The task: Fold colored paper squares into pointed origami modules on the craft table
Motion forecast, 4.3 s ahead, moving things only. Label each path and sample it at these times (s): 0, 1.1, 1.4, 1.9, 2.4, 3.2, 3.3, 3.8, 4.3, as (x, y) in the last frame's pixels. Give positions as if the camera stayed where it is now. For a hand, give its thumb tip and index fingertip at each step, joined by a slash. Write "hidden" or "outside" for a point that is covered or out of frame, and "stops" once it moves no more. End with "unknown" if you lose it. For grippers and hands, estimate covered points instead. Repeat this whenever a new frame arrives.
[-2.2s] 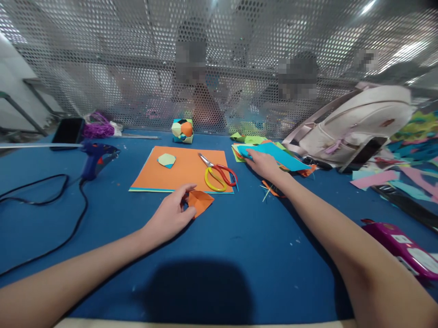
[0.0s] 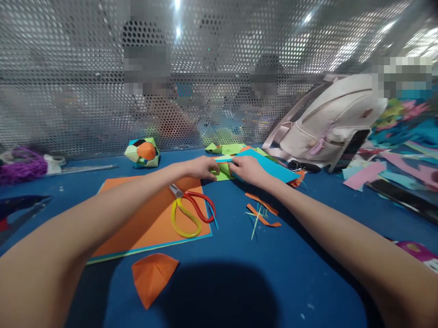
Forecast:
lime green paper square: (222, 171) (224, 170) (223, 170) (209, 175) (178, 164) (236, 315) stops
left hand: (215, 179)/(218, 175) (218, 170)/(219, 174) (215, 170)/(217, 173) (202, 171)/(201, 172) (175, 163)/(175, 163) (194, 228)/(201, 227) (195, 202)/(200, 201) (201, 175)/(203, 171) (214, 167)/(211, 165)

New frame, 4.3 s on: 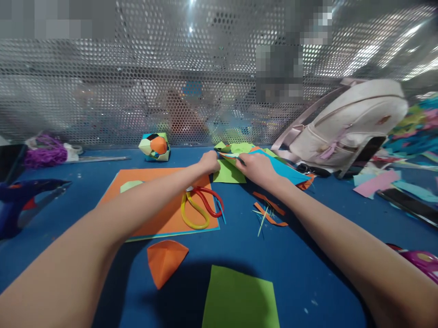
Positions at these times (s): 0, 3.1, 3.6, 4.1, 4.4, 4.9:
blue-topped stack of paper squares: (231, 159) (237, 166) (216, 146) (227, 155) (226, 166) (229, 161)
left hand: (222, 165)/(219, 162) (235, 158)/(233, 153) (216, 142)/(208, 125) (213, 158)/(211, 147) (218, 170)/(219, 163) (221, 163)/(222, 160)
right hand: (238, 161)/(241, 164) (249, 171)/(244, 168) (236, 149)/(230, 153) (239, 160)/(238, 157) (238, 168)/(236, 150) (240, 162)/(236, 154)

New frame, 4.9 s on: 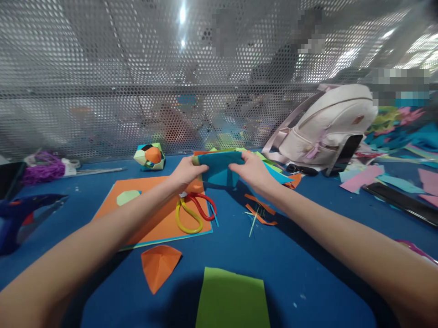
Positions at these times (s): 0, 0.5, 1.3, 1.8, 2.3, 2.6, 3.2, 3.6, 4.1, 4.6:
blue-topped stack of paper squares: (219, 167) (221, 167) (224, 173) (219, 167) (215, 173) (217, 169) (227, 174) stops
right hand: (229, 167)/(225, 160) (233, 168)/(233, 168) (230, 175)/(229, 164) (232, 167)/(235, 161) (231, 169)/(234, 170) (228, 174)/(229, 173) (234, 180)/(230, 177) (234, 182)/(232, 178) (232, 182)/(230, 176) (231, 182)/(226, 176)

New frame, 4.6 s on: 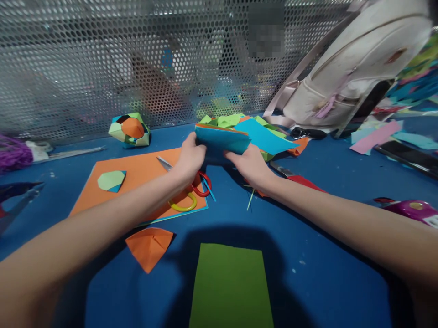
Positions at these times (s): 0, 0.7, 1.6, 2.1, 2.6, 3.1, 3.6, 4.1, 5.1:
left hand: (204, 152)/(209, 143) (204, 151)/(208, 144) (198, 147)/(204, 141) (204, 145)/(212, 139) (204, 140)/(212, 133) (168, 213)/(183, 211) outside outside outside

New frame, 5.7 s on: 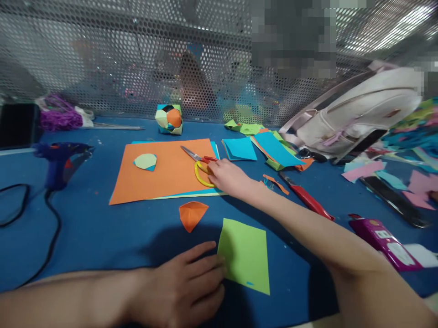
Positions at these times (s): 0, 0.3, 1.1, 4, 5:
scissors with red and yellow handles: (205, 166) (210, 169) (273, 152) (271, 159) (271, 159)
folded orange origami module: (192, 215) (192, 215) (192, 215) (192, 215) (179, 209)
left hand: (213, 301)/(222, 294) (212, 301)/(222, 296) (214, 303)/(223, 297) (171, 198)/(174, 196) (177, 202)/(179, 189)
right hand: (212, 172)/(211, 172) (219, 174)/(214, 171) (277, 156)/(277, 153) (241, 195)/(232, 187) (237, 237)/(220, 222)

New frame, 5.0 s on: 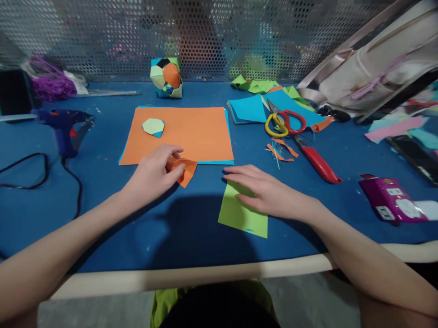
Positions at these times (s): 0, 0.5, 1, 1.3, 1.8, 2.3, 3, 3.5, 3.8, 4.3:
lime green paper square: (244, 210) (245, 207) (247, 211) (248, 213) (248, 212) (247, 210) (249, 209) (252, 210) stops
left hand: (181, 164)/(182, 153) (214, 200)/(223, 196) (233, 182)/(231, 176) (240, 185)/(239, 178) (241, 181)/(246, 175) (242, 203)/(249, 183) (240, 201)/(238, 205) (244, 204)/(237, 211) (241, 211)/(236, 216) (216, 225)/(222, 229)
right hand: (240, 194)/(223, 182) (244, 189)/(229, 185) (249, 177)/(243, 172) (250, 179)/(243, 175) (251, 179)/(243, 175) (284, 196)/(277, 187) (305, 198)/(297, 198) (310, 192)/(299, 195) (304, 170)/(297, 167) (283, 148)/(280, 144)

